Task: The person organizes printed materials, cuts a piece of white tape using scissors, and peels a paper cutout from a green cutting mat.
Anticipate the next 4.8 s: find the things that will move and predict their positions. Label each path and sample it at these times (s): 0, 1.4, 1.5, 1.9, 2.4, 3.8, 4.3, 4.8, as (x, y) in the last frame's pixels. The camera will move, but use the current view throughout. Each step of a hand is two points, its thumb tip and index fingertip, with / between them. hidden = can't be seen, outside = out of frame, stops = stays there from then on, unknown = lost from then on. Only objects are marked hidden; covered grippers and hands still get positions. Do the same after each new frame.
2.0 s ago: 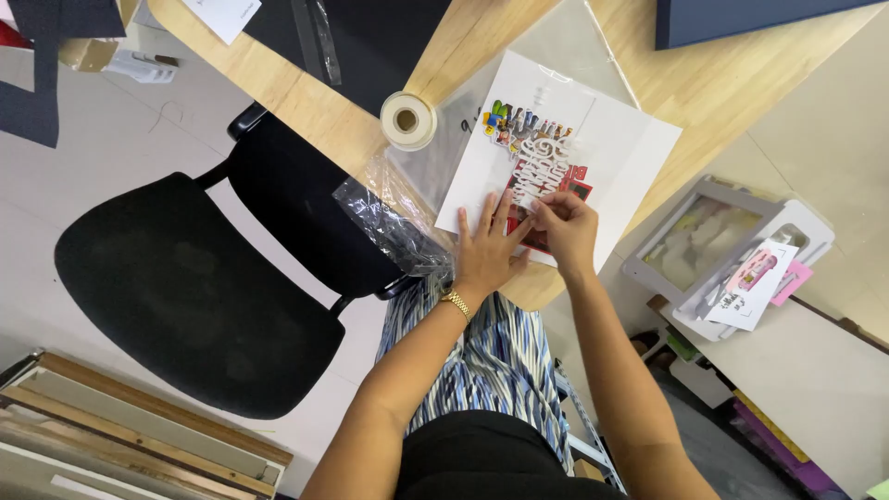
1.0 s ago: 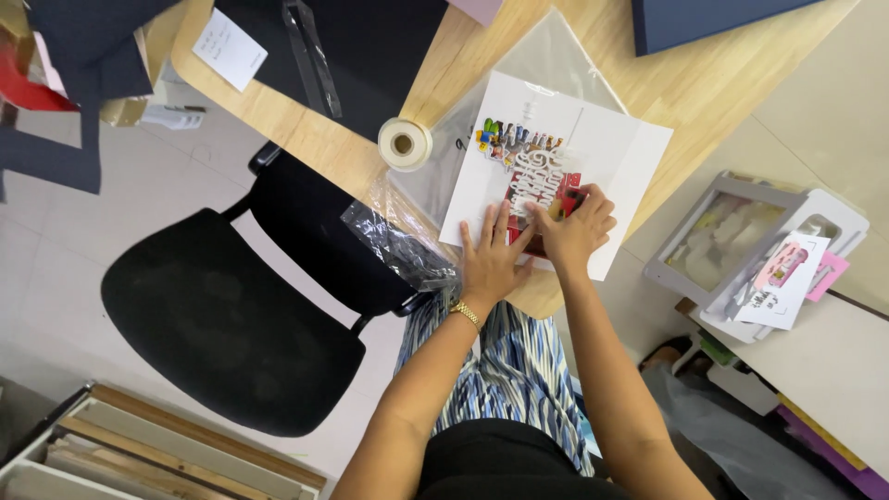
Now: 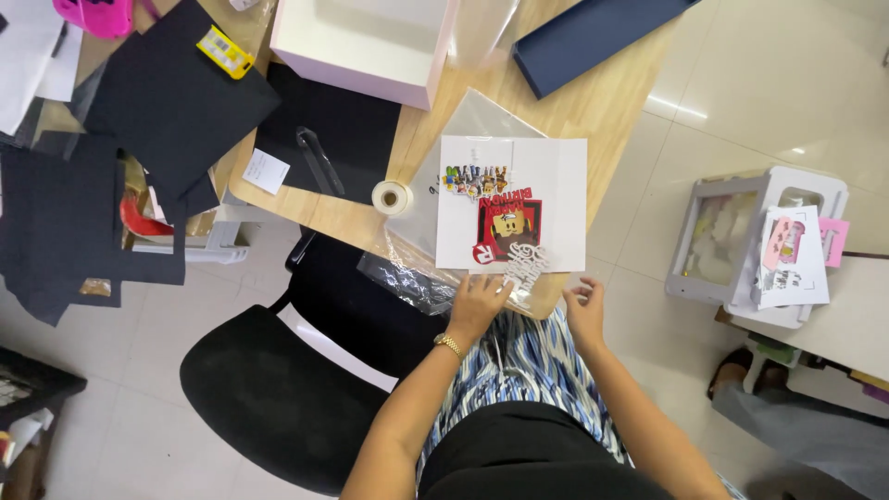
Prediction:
gold lettering cake topper in small clear bag: (528, 264) (655, 316) (654, 316) (642, 310) (613, 302) (568, 257) (557, 236) (540, 218)
clear sleeve with white card and red Roblox print: (497, 208) (500, 210) (496, 212) (494, 216) (516, 231) (560, 256) (571, 258) (586, 259)
left hand: (503, 292)/(512, 283) (466, 298)/(483, 277) (471, 299)/(482, 283) (478, 288)/(479, 287) (513, 296)/(526, 274) (562, 329)/(600, 314) (581, 346)/(611, 330) (575, 357)/(622, 337)
right hand: (564, 289)/(581, 277) (673, 345)/(682, 329) (670, 342)/(680, 323) (651, 341)/(665, 317) (620, 331)/(636, 307) (587, 290)/(587, 281) (592, 251)/(581, 249) (593, 225)/(558, 227)

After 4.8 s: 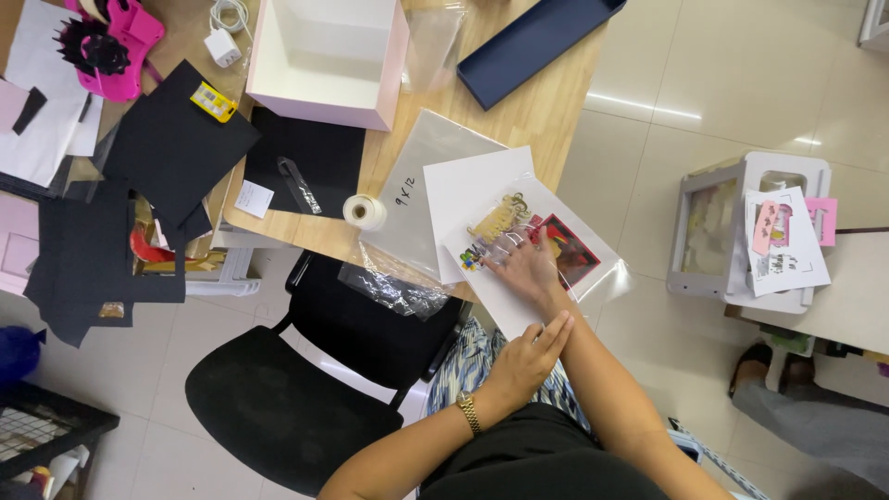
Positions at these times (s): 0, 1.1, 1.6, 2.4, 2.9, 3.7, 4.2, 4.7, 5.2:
gold lettering cake topper in small clear bag: (500, 222) (528, 289) (576, 325) (588, 344) (608, 368) (595, 360) (560, 332) (225, 313) (216, 365)
clear sleeve with white card and red Roblox print: (535, 253) (601, 319) (641, 376) (649, 405) (676, 437) (665, 412) (634, 365) (200, 251) (163, 322)
blank white card sheet: (475, 192) (475, 192) (475, 192) (475, 192) (475, 192) (475, 192) (475, 192) (475, 192) (462, 212)
left hand: (531, 345)/(568, 321) (511, 299)/(509, 282) (563, 334)/(562, 319) (572, 347)/(568, 339) (594, 370)/(584, 359) (587, 356)/(585, 332) (544, 329)/(548, 317) (253, 328)/(256, 309) (241, 374)/(248, 356)
right hand: (543, 223)/(511, 227) (615, 294)/(552, 306) (656, 363)/(588, 338) (668, 388)/(592, 356) (685, 425)/(615, 383) (721, 433)/(618, 403) (728, 413)/(626, 385) (564, 244)/(587, 235) (492, 255)/(517, 253)

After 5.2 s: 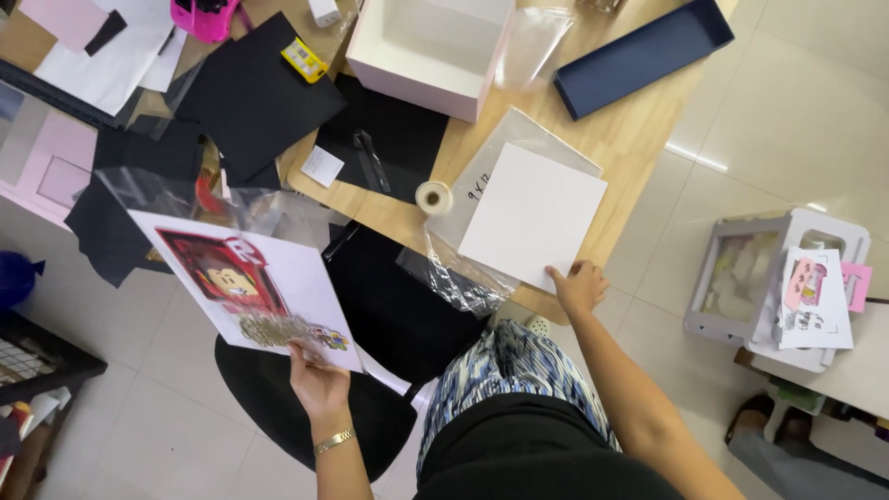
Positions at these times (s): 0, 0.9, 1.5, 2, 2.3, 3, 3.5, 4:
gold lettering cake topper in small clear bag: (281, 331) (250, 398) (409, 243) (430, 247) (451, 263) stops
clear sleeve with white card and red Roblox print: (243, 278) (224, 358) (431, 220) (452, 218) (474, 232) stops
roll of white label tape: (433, 199) (427, 183) (613, 267) (617, 300) (622, 315) (613, 303) (609, 300) (504, 338)
black office chair: (368, 358) (368, 358) (368, 358) (368, 358) (368, 358) (357, 356) (357, 377) (346, 376)
left hand: (292, 344)/(298, 326) (271, 412)/(273, 390) (411, 249)/(383, 262) (422, 270)/(414, 265) (434, 282)/(418, 278) (319, 430)/(301, 450) (337, 471)/(325, 495) (454, 326)/(470, 314)
right hand: (548, 265)/(571, 268) (421, 195)/(431, 170) (606, 266)/(609, 251) (612, 300)/(614, 284) (616, 313)/(621, 298) (608, 304)/(603, 289) (604, 301)/(599, 282) (512, 360)/(497, 310)

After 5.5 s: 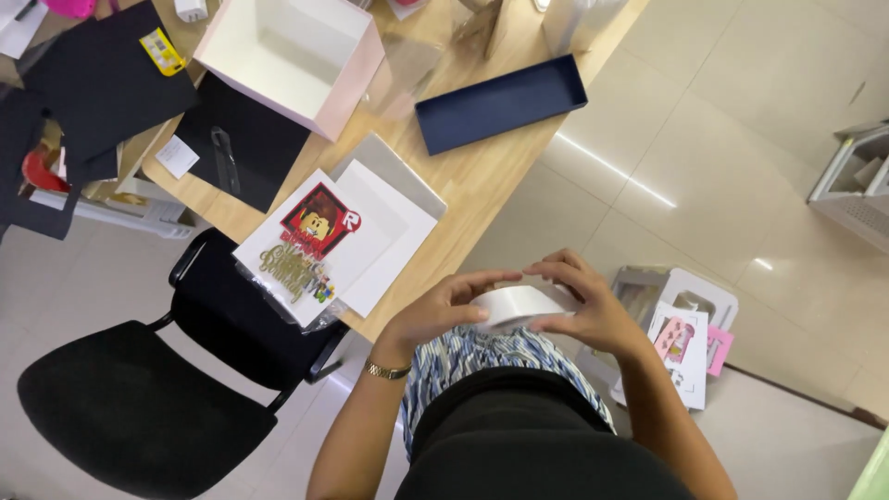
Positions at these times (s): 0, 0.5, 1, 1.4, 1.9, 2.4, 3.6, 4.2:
roll of white label tape: (511, 306) (540, 342) (586, 164) (584, 69) (571, 147) outside outside outside
left hand: (493, 314)/(525, 273) (540, 321)/(570, 308) (584, 154)/(609, 153) (581, 61)/(594, 65) (539, 148)/(543, 143) outside outside outside
right hand: (522, 328)/(526, 275) (584, 294)/(571, 280) (643, 61)/(628, 55) outside outside outside outside outside

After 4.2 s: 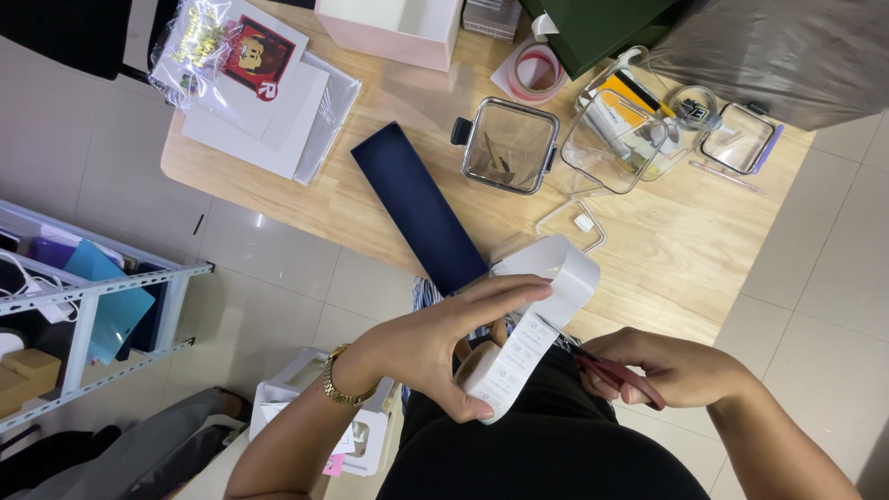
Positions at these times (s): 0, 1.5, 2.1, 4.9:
roll of white label tape: (489, 378) (332, 431) (329, 464) (357, 200)
black office chair: (90, 31) hidden hidden (73, 24)
red-handled scissors: (611, 371) (446, 396) hidden hidden
left hand: (488, 414)/(548, 291) (378, 437)/(338, 349) (268, 482)/(274, 474) (42, 120)/(25, 130)
right hand: (622, 394)/(620, 399) (521, 356)/(515, 357) (341, 437)/(344, 434) unknown

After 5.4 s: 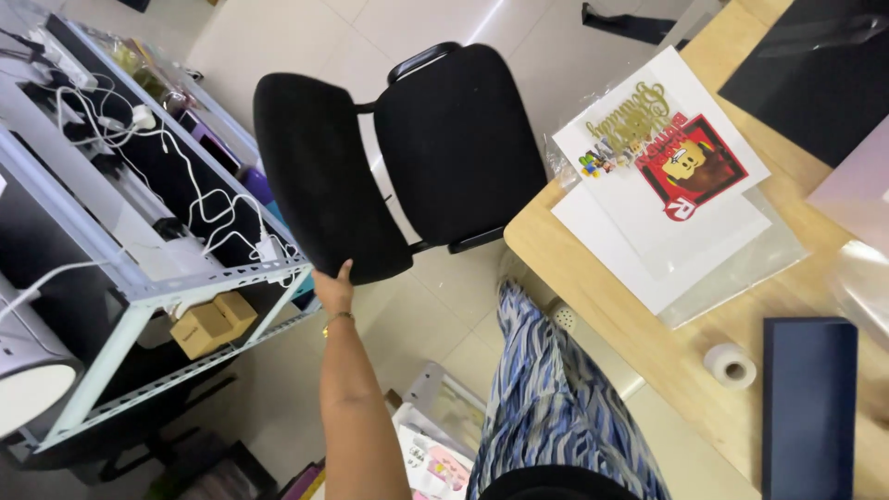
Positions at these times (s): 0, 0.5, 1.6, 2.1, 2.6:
black office chair: (396, 160) (349, 198) (436, 344) (513, 476) outside
left hand: (347, 256)/(319, 263) (298, 299)/(272, 302) (350, 425)/(329, 422) outside outside

